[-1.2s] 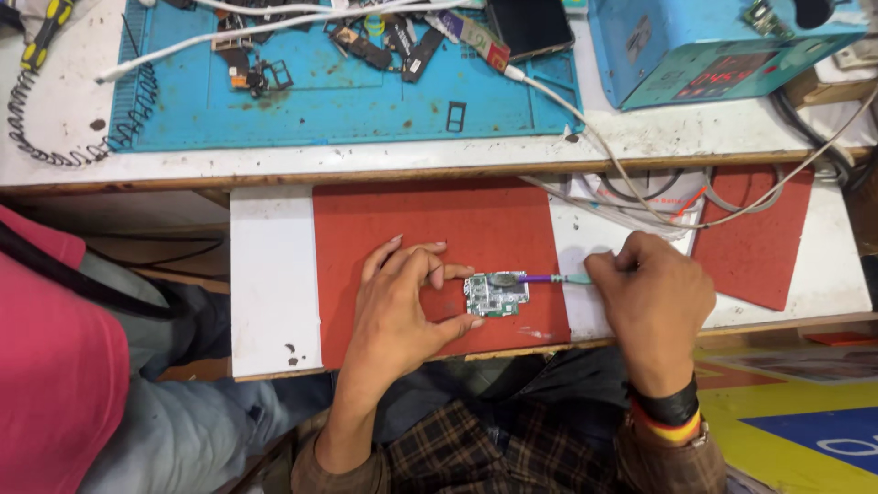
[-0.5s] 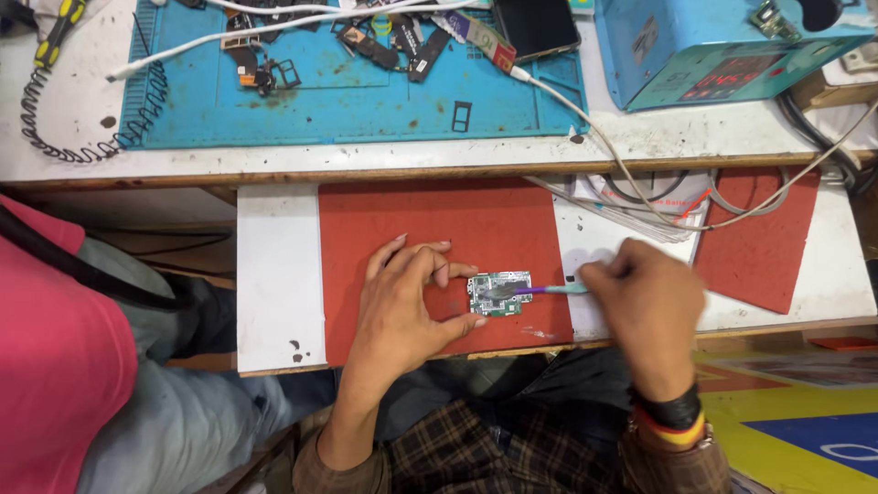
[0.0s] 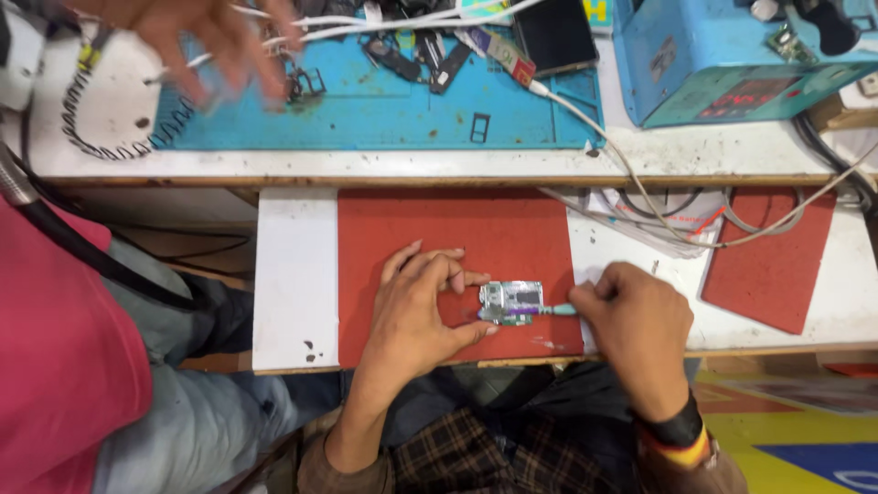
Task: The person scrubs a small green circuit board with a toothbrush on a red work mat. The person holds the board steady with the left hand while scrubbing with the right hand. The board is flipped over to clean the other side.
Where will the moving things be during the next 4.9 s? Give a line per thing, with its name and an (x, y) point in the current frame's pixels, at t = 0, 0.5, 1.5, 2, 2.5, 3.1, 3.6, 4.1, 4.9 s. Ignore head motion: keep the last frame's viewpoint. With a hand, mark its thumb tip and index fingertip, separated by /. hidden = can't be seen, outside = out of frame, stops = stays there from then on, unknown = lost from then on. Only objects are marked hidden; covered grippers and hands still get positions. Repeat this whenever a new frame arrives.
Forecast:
purple and teal toothbrush: (546, 310) (545, 313) (567, 296) (546, 308) (544, 306) (547, 303) (538, 310) (554, 302) (541, 306)
right hand: (578, 286)/(603, 296) (584, 288)/(609, 300) (601, 273)/(629, 287) (578, 283)/(604, 292) (582, 281)/(609, 292) (585, 279)/(611, 294) (574, 287)/(600, 300) (591, 278)/(618, 291) (574, 283)/(599, 292)

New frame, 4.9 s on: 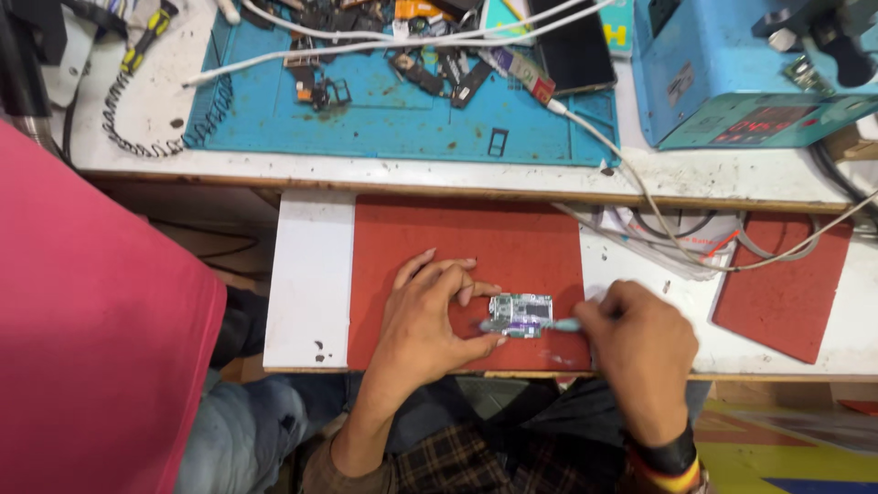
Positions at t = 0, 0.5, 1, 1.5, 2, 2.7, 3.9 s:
purple and teal toothbrush: (549, 324) (558, 324) (585, 313) (581, 312) (556, 328) (551, 331) (564, 325)
right hand: (583, 304)/(607, 314) (597, 300)/(625, 316) (624, 295)/(652, 314) (618, 297)/(644, 310) (593, 310)/(617, 322) (591, 311)/(615, 326) (602, 306)/(629, 318)

